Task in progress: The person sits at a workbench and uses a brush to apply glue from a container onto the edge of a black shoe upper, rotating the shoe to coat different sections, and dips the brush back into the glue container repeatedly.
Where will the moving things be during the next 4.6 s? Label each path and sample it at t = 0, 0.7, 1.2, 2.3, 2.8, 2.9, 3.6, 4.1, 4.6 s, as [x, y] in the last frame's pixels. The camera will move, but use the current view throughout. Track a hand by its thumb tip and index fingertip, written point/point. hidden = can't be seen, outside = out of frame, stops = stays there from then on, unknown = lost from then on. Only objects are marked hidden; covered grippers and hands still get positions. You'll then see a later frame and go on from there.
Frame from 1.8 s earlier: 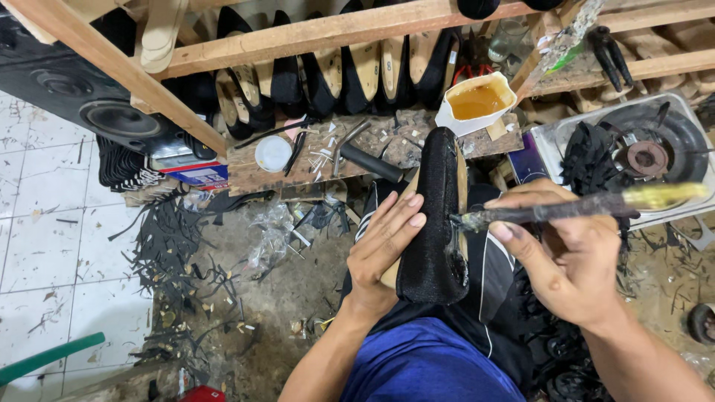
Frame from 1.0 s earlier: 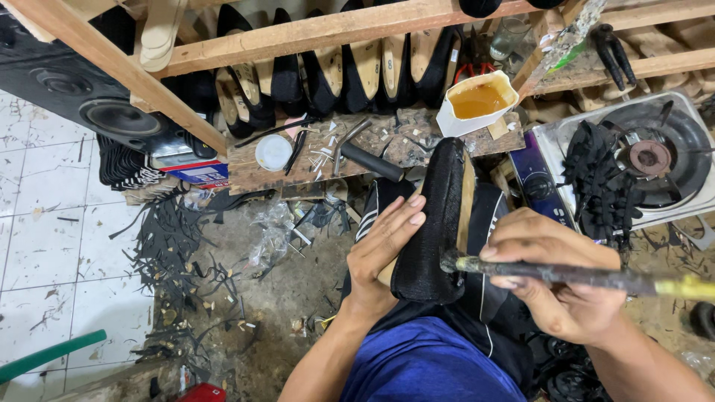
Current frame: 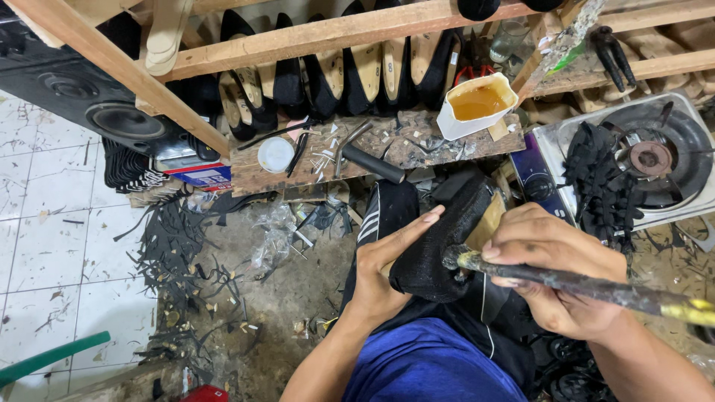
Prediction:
black shoe on a last: [447, 237] [449, 248] [449, 248] [410, 234] [395, 243] [396, 242] [392, 239] [384, 246] [406, 241]
glue brush with yellow-tipped handle: [581, 286] [581, 313] [580, 312] [663, 192] [631, 215] [630, 215] [600, 73] [487, 89] [542, 86]
left hand: [441, 261]/[434, 214] [441, 276]/[442, 224] [447, 282]/[440, 221] [371, 204]/[410, 189] [371, 203]/[423, 203] [372, 202]/[424, 204] [357, 195]/[392, 189] [345, 210]/[381, 202] [367, 211]/[390, 195]
right hand: [499, 274]/[498, 253] [506, 263]/[504, 251] [503, 263]/[505, 258] [650, 231]/[637, 216] [623, 243]/[613, 228] [622, 243]/[615, 228] [541, 87]/[543, 77] [478, 110]/[490, 106] [501, 116]/[503, 108]

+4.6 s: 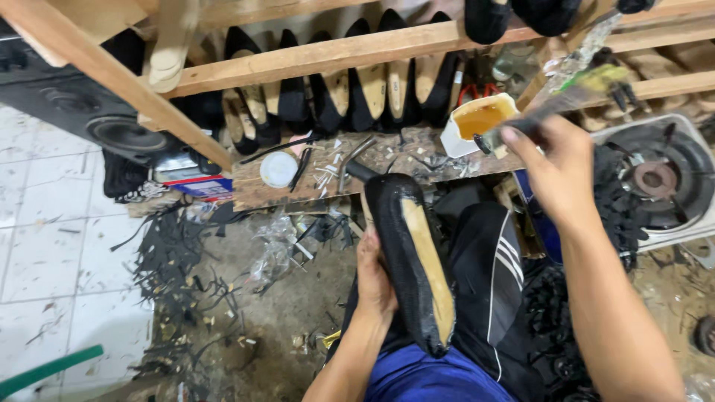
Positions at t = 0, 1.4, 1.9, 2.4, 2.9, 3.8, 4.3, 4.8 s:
black shoe on a last: [410, 262] [422, 272] [421, 272] [421, 273] [424, 276] [426, 280] [430, 282] [431, 284]
glue brush with yellow-tipped handle: [550, 108] [572, 290] [565, 312] [554, 327] [548, 326] [520, 332] [531, 311] [513, 311]
left hand: [371, 231]/[394, 214] [387, 248]/[401, 216] [387, 247]/[399, 218] [387, 245]/[399, 221] [388, 243]/[403, 217] [391, 246]/[404, 218] [396, 241]/[414, 222] [395, 234]/[417, 225]
right hand: [507, 137]/[510, 129] [485, 244]/[500, 222] [491, 252]/[501, 233] [478, 259]/[492, 241] [470, 260]/[488, 244] [468, 284]/[472, 251] [476, 265]/[478, 232] [471, 264]/[468, 235]

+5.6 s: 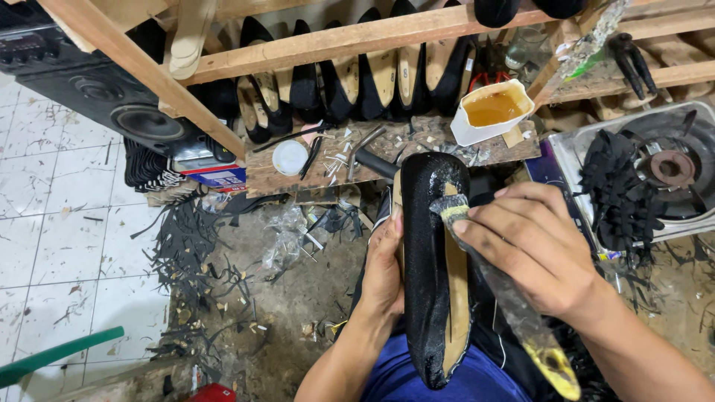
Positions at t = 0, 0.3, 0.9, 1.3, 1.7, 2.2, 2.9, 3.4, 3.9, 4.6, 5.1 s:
black shoe on a last: [436, 266] [432, 263] [429, 257] [431, 255] [430, 255] [431, 255] [446, 229] [455, 222] [394, 220] [439, 188] [442, 198]
glue brush with yellow-tipped handle: [508, 296] [510, 307] [531, 257] [575, 210] [587, 179] [592, 182] [545, 175] [539, 140] [501, 94] [574, 207] [582, 184]
left hand: [399, 214]/[425, 208] [395, 215]/[422, 205] [394, 213]/[418, 199] [399, 221]/[418, 200] [399, 221]/[416, 199] [398, 226]/[424, 202] [396, 198]/[433, 191] [393, 244]/[378, 190] [384, 250]/[352, 209] [441, 222]/[425, 192] [441, 233]/[427, 207]
right hand: [471, 250]/[471, 225] [472, 258]/[467, 232] [472, 255]/[466, 234] [480, 217]/[489, 196] [497, 195]/[507, 182] [505, 197]/[511, 188] [528, 164]/[540, 139] [512, 142]/[512, 122] [491, 118]/[506, 116] [513, 214]/[513, 193] [510, 203]/[505, 184]

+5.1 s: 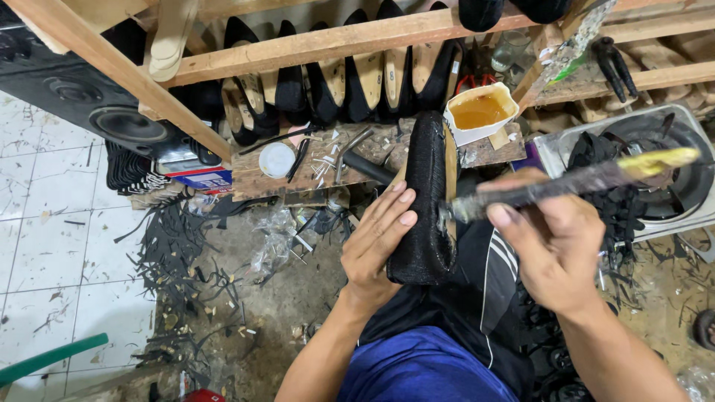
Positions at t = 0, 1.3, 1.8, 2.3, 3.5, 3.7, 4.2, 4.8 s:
black shoe on a last: [428, 201] [435, 237] [435, 251] [434, 265] [433, 281] [431, 282] [429, 278] [420, 270]
glue brush with yellow-tipped handle: [564, 186] [572, 262] [572, 276] [563, 253] [542, 263] [524, 279] [512, 306] [568, 150]
left hand: [427, 236]/[413, 210] [444, 272]/[424, 206] [446, 286]/[432, 207] [410, 248]/[403, 194] [404, 229]/[416, 200] [403, 226]/[416, 199] [395, 220]/[413, 198] [369, 203]/[406, 203]
right hand: [495, 205]/[490, 187] [503, 249]/[505, 227] [495, 252]/[497, 233] [490, 225]/[492, 211] [488, 219]/[478, 197] [453, 236]/[456, 214] [462, 265]/[453, 240] [500, 174]/[496, 165]

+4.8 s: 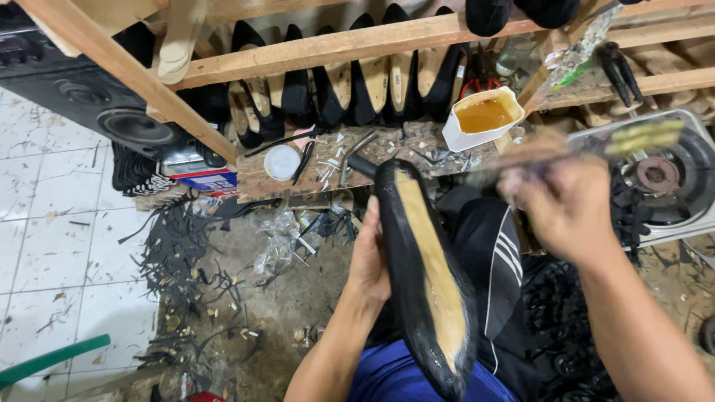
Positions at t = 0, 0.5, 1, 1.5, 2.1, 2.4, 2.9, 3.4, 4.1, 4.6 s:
black shoe on a last: [425, 274] [392, 249] [407, 238] [417, 236] [421, 237] [417, 235] [414, 233] [419, 230] [411, 227] [414, 226]
glue brush with yellow-tipped handle: [575, 154] [493, 101] [550, 104] [541, 215] [545, 231] [510, 268] [516, 298] [524, 296] [510, 334] [495, 328]
left hand: [374, 206]/[411, 207] [353, 229]/[399, 222] [379, 214]/[414, 207] [394, 226]/[405, 195] [396, 232]/[400, 195] [394, 230]/[398, 191] [390, 230]/[393, 187] [393, 230]/[398, 186] [380, 223]/[396, 189] [385, 223]/[398, 189]
right hand: [507, 178]/[502, 169] [487, 120]/[500, 119] [510, 135]/[511, 126] [471, 209]/[476, 186] [481, 205]/[488, 184] [468, 227]/[468, 209] [468, 243]/[467, 231] [472, 246]/[471, 227] [463, 290]/[459, 258] [458, 295]/[452, 268]

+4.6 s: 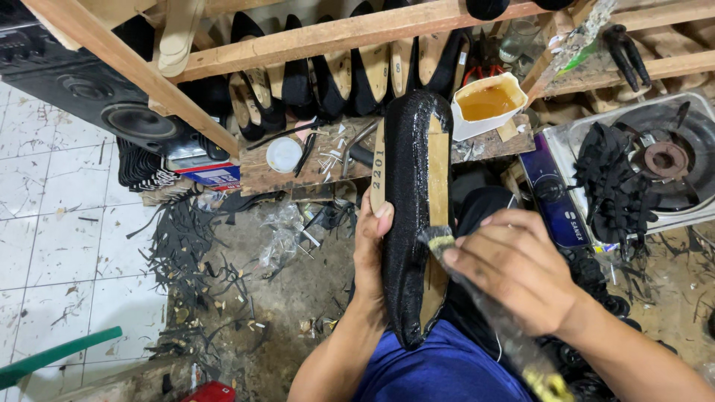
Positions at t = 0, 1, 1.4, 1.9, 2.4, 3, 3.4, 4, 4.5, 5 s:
black shoe on a last: [416, 214] [426, 222] [419, 225] [401, 235] [400, 224] [424, 192] [422, 194] [425, 198] stops
glue brush with yellow-tipped handle: [497, 313] [555, 198] [520, 234] [529, 77] [518, 77] [522, 215] [523, 232] [519, 275] [533, 258] [508, 313]
left hand: [386, 211]/[399, 177] [399, 216]/[412, 175] [385, 201]/[421, 189] [369, 222]/[387, 199] [362, 226]/[383, 190] [395, 207]/[393, 158] [395, 212]/[392, 158] [397, 210]/[397, 156] [400, 209]/[401, 154] [400, 203]/[409, 153]
right hand: [460, 281]/[454, 255] [478, 232]/[476, 210] [467, 206]/[460, 191] [511, 90]/[519, 85] [505, 97]/[522, 98] [459, 213]/[465, 189] [463, 226]/[460, 202] [469, 249]/[457, 227] [469, 234]/[466, 217] [461, 275]/[452, 244]

